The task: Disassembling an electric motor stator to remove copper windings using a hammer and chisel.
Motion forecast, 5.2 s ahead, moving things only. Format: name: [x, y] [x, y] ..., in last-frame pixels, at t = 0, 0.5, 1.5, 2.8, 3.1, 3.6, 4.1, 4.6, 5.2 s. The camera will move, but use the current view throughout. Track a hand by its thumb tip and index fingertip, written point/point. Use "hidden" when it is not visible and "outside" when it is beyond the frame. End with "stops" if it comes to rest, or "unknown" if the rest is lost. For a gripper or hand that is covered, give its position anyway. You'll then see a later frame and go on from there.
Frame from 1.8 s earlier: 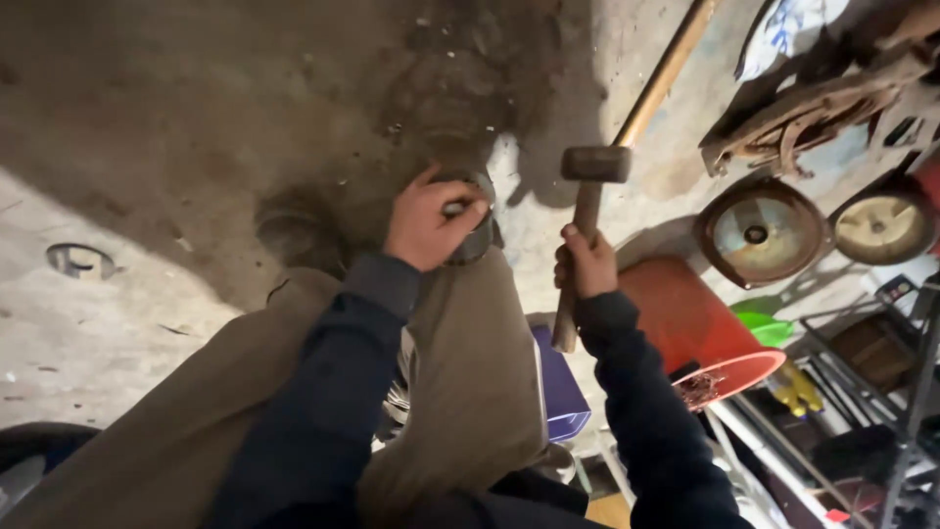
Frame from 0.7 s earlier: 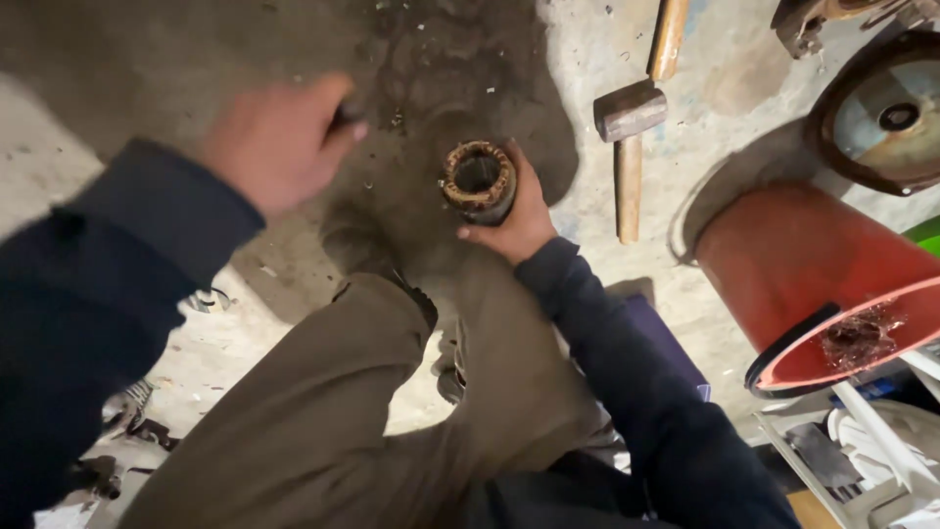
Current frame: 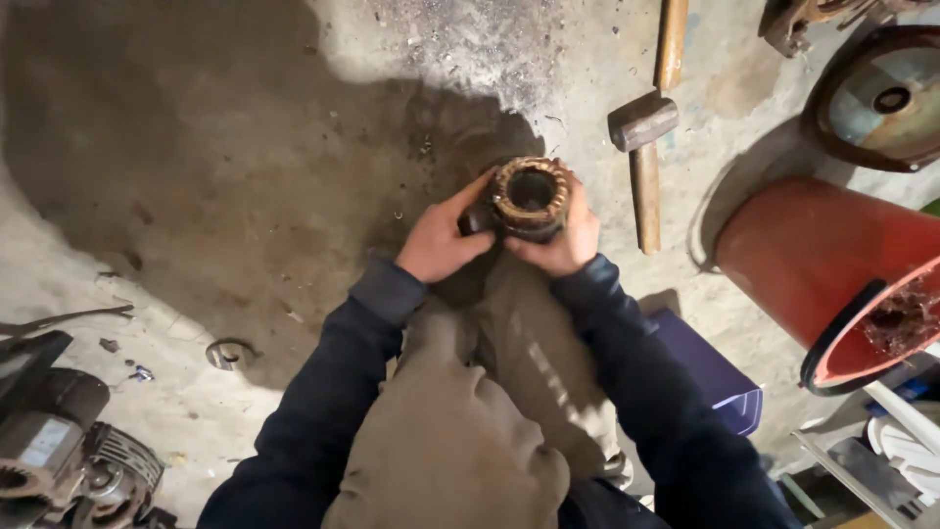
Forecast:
motor stator with copper windings: [530, 198] [604, 389] outside [410, 271] [410, 268] [405, 251] [365, 225] [335, 217] [335, 217]
steel chisel: [470, 222] [440, 323] [412, 383] [355, 236] [378, 212] [396, 198] [350, 193] [334, 198] [349, 209]
left hand: [482, 240]/[485, 173] [484, 338]/[508, 269] [477, 430]/[506, 272] [373, 251]/[365, 218] [395, 215]/[398, 205] [414, 206]/[420, 195] [366, 195]/[367, 182] [348, 205]/[350, 189] [367, 223]/[367, 198]
right hand: [509, 240]/[561, 163] [516, 360]/[622, 240] [494, 475]/[650, 333] [428, 290]/[455, 219] [429, 286]/[453, 217] [419, 277]/[444, 210] [383, 271]/[398, 188] [438, 280]/[438, 223] [635, 176]/[641, 165]

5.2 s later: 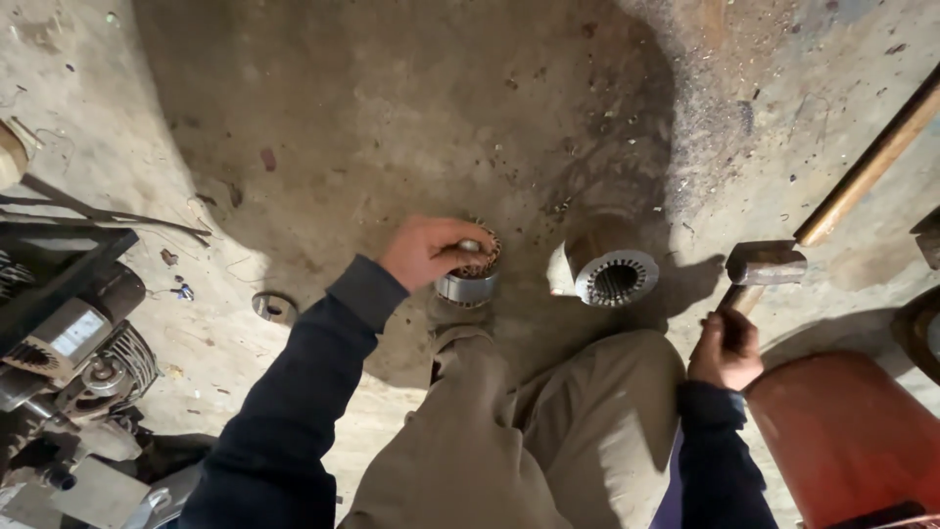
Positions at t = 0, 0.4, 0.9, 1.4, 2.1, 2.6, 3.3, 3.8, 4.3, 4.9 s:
short sledge hammer with wooden handle: [746, 294] [742, 290] [706, 309] [542, 259] [524, 279] [535, 288] [641, 314] [709, 300] [725, 279] [728, 269]
motor stator with copper windings: [467, 270] [467, 270] hidden hidden hidden hidden [445, 236] [451, 237] [536, 260] [547, 310]
steel chisel: [468, 245] [490, 253] [493, 231] [484, 234] [482, 238] [481, 241] [398, 220] [357, 205] [489, 211] hidden
left hand: [477, 263]/[489, 244] [496, 263]/[499, 245] [502, 241]/[491, 219] [496, 242]/[481, 200] [499, 241]/[486, 211] [492, 247]/[480, 197] [430, 215]/[433, 213] [363, 199]/[375, 211] [501, 216]/[496, 199] [517, 329]/[511, 268]
right hand: [716, 316]/[725, 308] [710, 301]/[748, 306] [680, 370]/[734, 337] [556, 308]/[578, 264] [547, 323]/[563, 282] [533, 336]/[564, 293] [606, 357]/[611, 343] [673, 338]/[667, 339] [707, 299]/[691, 303] [700, 282]/[704, 279]

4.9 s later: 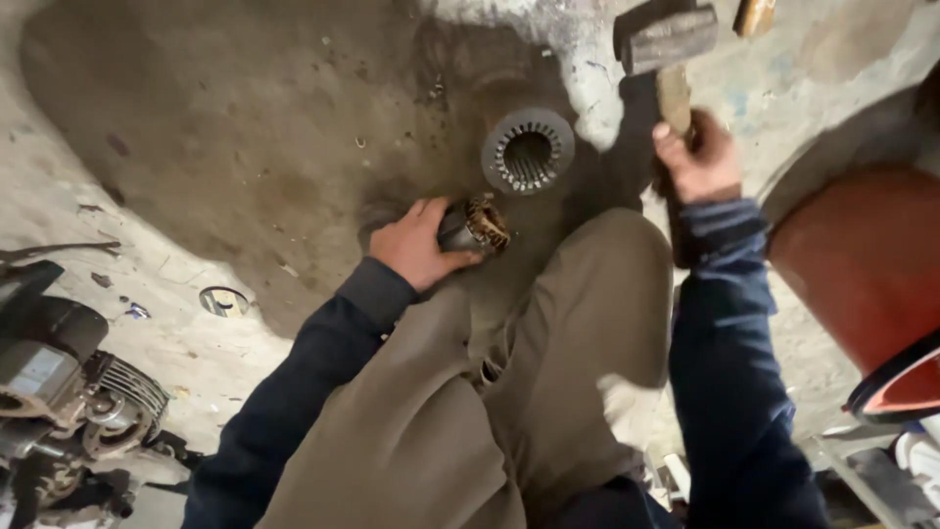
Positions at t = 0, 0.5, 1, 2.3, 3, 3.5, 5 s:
short sledge hammer with wooden handle: [674, 96] [648, 220] stops
motor stator with copper windings: [474, 228] [479, 233] [474, 232] [484, 232] [477, 231] [470, 227] [472, 258]
left hand: [476, 262]/[449, 202] [483, 265]/[454, 200] [472, 254]/[452, 201] [486, 273]/[461, 205] [483, 265]/[453, 204] [484, 259]/[443, 221] [424, 277]/[420, 226]
right hand: [658, 128]/[667, 124] [528, 242]/[524, 223] [497, 258]/[495, 222] [505, 258]/[502, 230] [511, 253]/[499, 216] [498, 256]/[500, 221] [504, 299]/[514, 264]

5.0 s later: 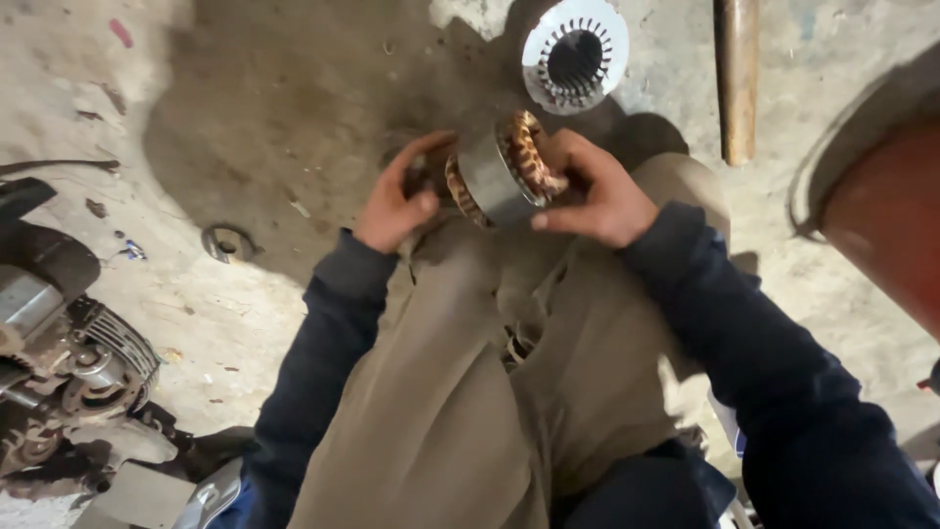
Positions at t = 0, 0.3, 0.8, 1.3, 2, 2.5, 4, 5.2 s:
motor stator with copper windings: [502, 172] [488, 187] [491, 186] [474, 208] [493, 304] [507, 288] [437, 208] [505, 170]
steel chisel: [416, 176] [408, 183] [394, 196] [377, 212] [375, 277] [373, 337] hidden hidden
left hand: [444, 193]/[442, 139] [460, 245]/[451, 140] [486, 245]/[444, 147] [448, 283]/[401, 161] [416, 345]/[407, 275] [442, 361]/[420, 267] [438, 283]/[364, 174] [502, 238]/[473, 119]
right hand: [538, 220]/[554, 176] [521, 250]/[537, 202] [524, 245]/[528, 190] [524, 266]/[525, 228] [520, 359]/[501, 219] [531, 339]/[509, 200] [501, 214]/[472, 155] [551, 110]/[503, 118]

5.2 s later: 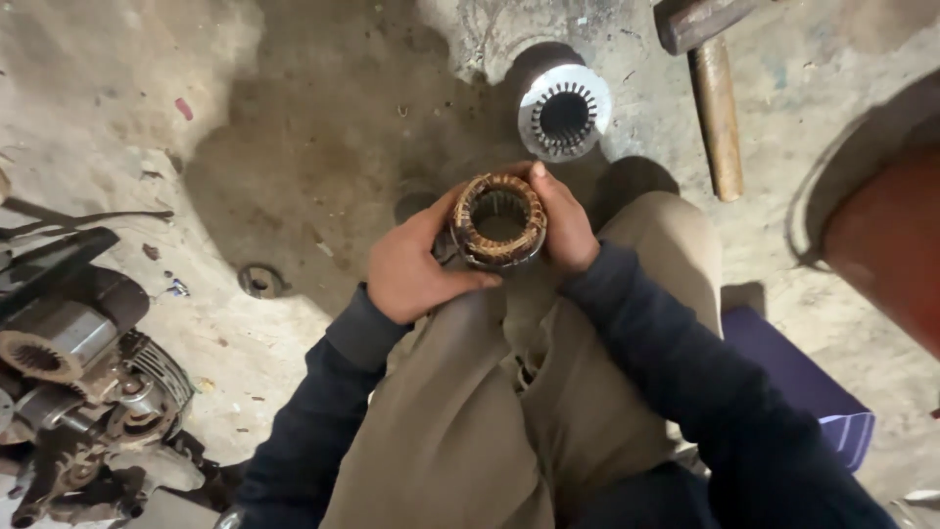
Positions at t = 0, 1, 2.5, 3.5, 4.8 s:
short sledge hammer with wooden handle: [712, 73] [712, 73] [712, 73] [712, 73] outside
motor stator with copper windings: [496, 222] [558, 79] [577, 84] [584, 79] [584, 79]
steel chisel: hidden hidden [570, 7] [587, 64] [629, 78]
left hand: [494, 282]/[467, 180] [541, 141]/[505, 85] [592, 14]/outside [601, 50]/[596, 34] [637, 86]/[616, 66]
right hand: [540, 167]/[499, 174] [568, 119]/[612, 54] [546, 131]/[603, 61] [679, 110]/[718, 53] [755, 147]/[772, 116]

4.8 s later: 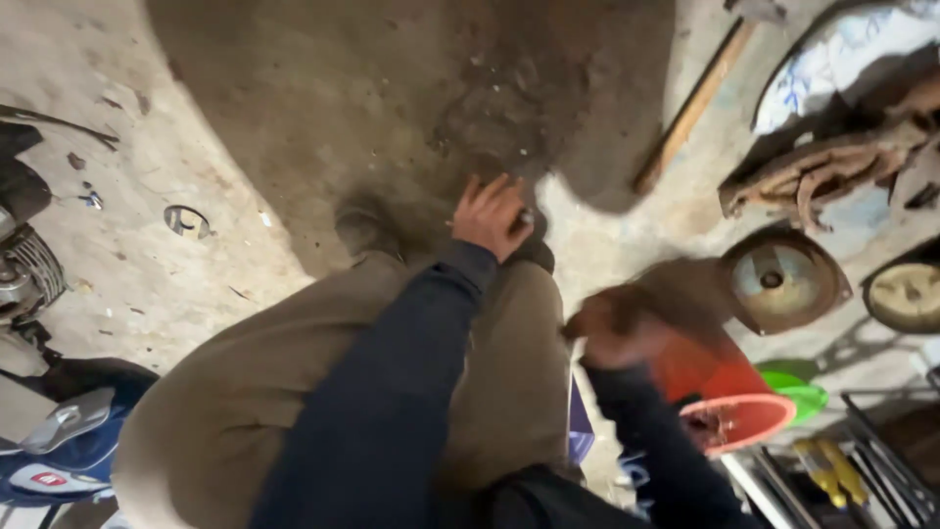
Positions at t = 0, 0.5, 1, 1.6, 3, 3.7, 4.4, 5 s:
short sledge hammer with wooden handle: [646, 306] [580, 269] [571, 268] [601, 274] [588, 278] [585, 272] [556, 251] [579, 252]
steel chisel: [523, 219] [522, 226] [524, 236] [514, 227] [433, 160] [470, 209] [486, 227] [498, 232]
left hand: [526, 225]/[518, 208] [526, 223]/[519, 198] [529, 221]/[518, 196] [518, 227]/[513, 206] [441, 153]/[455, 161] [487, 214]/[487, 203] [509, 216]/[506, 207] [507, 215]/[504, 207]
right hand: [564, 302]/[578, 288] [560, 309]/[581, 293] [562, 301]/[579, 289] [590, 299]/[609, 272] [579, 301]/[577, 305] [582, 282]/[577, 292] [557, 263]/[553, 271] [572, 274]/[581, 268]

